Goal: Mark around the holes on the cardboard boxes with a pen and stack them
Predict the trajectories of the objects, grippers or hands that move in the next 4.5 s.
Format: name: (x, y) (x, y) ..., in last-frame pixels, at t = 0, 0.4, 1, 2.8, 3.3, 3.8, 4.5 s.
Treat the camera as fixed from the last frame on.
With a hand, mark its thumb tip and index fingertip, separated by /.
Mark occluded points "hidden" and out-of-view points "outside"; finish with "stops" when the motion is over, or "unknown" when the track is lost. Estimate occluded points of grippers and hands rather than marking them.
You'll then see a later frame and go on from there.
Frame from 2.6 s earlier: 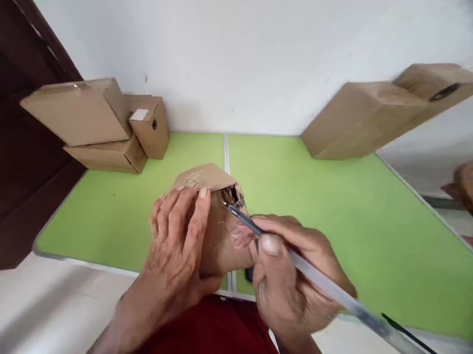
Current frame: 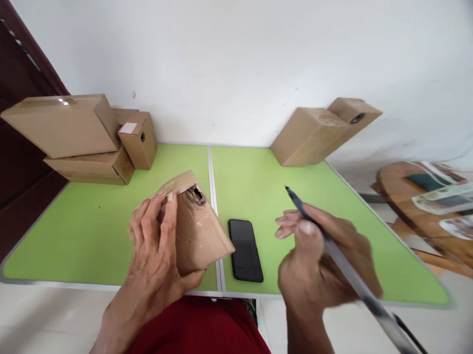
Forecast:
black and clear pen: hidden (284, 251) (275, 237) stops
black smartphone: (245, 250) (245, 250) (245, 250) hidden (214, 273) (257, 262) (244, 238)
left hand: (190, 254)/(175, 196) (190, 255)/(184, 199) (192, 255)/(191, 201) unknown

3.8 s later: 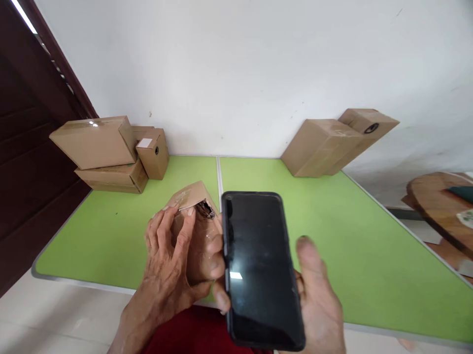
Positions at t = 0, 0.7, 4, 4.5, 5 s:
cardboard box with a torn corner hole: (197, 226) (214, 232) hidden hidden (319, 176)
black smartphone: (260, 267) (254, 249) hidden hidden (223, 248)
plain cardboard box with a black-rimmed hole: (97, 142) (97, 142) (97, 142) (105, 144) (150, 190)
left hand: (198, 263)/(193, 213) (196, 261)/(196, 206) (64, 144)/(50, 140) (42, 124)/(85, 131) (135, 228)/(77, 173)
right hand: (294, 233)/(229, 235) (252, 235)/(250, 246) (145, 164)/(156, 154) (109, 147)/(124, 123) (184, 206)/(205, 163)

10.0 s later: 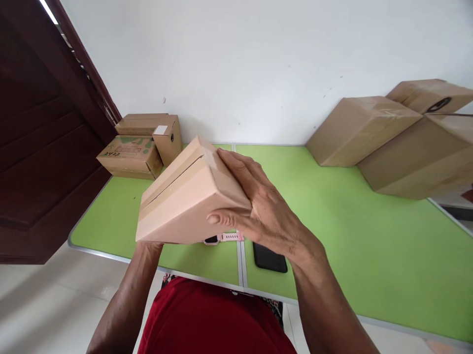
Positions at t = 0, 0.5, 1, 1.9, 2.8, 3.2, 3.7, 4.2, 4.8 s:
plain cardboard box with a black-rimmed hole: (191, 197) (218, 192) (237, 198) (228, 204) (209, 211) (221, 213) (214, 202) (219, 212) (210, 217)
right hand: (208, 220)/(211, 149) (259, 186)/(241, 176) (281, 179)/(270, 182) (252, 179)/(241, 180) (217, 173)/(221, 174) (216, 165)/(218, 165) (250, 167)/(228, 164) (237, 185)/(230, 172) (221, 195)/(212, 168)

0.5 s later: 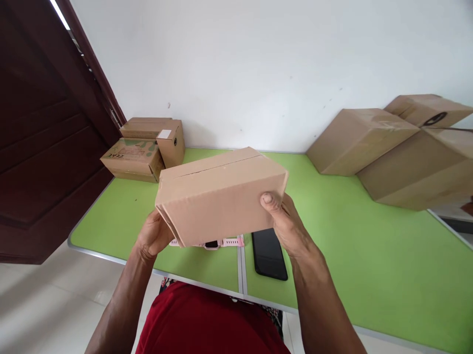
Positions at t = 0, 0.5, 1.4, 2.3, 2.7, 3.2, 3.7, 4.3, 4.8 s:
plain cardboard box with a black-rimmed hole: (220, 197) (239, 204) (230, 209) (210, 216) (222, 218) (216, 207) (221, 217) (212, 221) (218, 209)
right hand: (261, 193)/(243, 182) (282, 186)/(272, 189) (254, 186)/(242, 186) (219, 178)/(222, 179) (217, 170)/(220, 170) (252, 173)/(230, 169) (240, 191)/(232, 177) (224, 200)/(215, 173) (219, 179)/(208, 179)

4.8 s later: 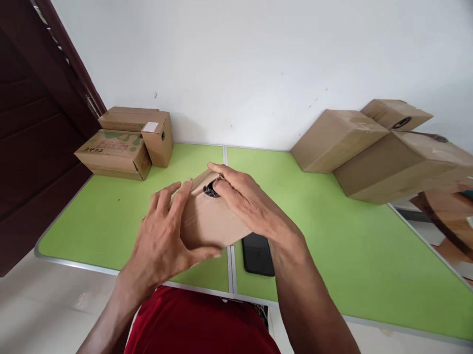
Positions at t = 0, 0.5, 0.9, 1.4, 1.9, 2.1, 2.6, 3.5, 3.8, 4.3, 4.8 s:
black and clear pen: (295, 251) (295, 251) (291, 256) (320, 260) (315, 242) (297, 241) (289, 253) (300, 276) (303, 280) (338, 281) (367, 278)
plain cardboard box with a black-rimmed hole: (211, 211) (216, 214) (218, 216) (226, 220) (232, 221) (228, 220) (234, 221) (230, 216) (231, 219) (236, 224) (234, 224)
left hand: (218, 244)/(189, 180) (199, 238)/(192, 184) (207, 240)/(211, 196) (212, 251)/(218, 201) (225, 257)/(207, 199) (226, 254)/(207, 199) (231, 252)/(217, 207) (235, 256)/(222, 207) (228, 255)/(218, 208) (236, 256)/(214, 206) (227, 254)/(208, 203)
right hand: (211, 178)/(199, 178) (224, 189)/(212, 167) (286, 241)/(290, 248) (301, 222)/(294, 209) (330, 231)/(301, 239) (314, 231)/(274, 212) (255, 232)/(253, 224) (251, 229)/(245, 232) (253, 231)/(249, 235) (275, 230)/(272, 232) (292, 227)/(295, 219)

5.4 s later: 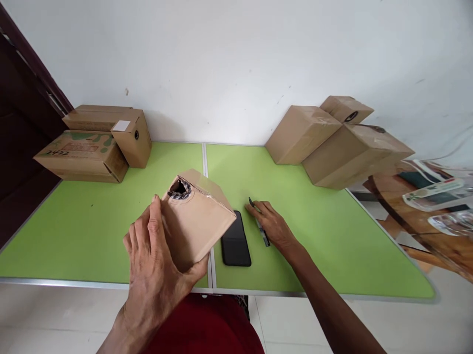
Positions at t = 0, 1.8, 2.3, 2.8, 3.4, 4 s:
plain cardboard box with a black-rimmed hole: (194, 218) (203, 226) (189, 216) (177, 207) (181, 211) (184, 210)
left hand: (192, 243)/(156, 197) (196, 263)/(164, 214) unknown

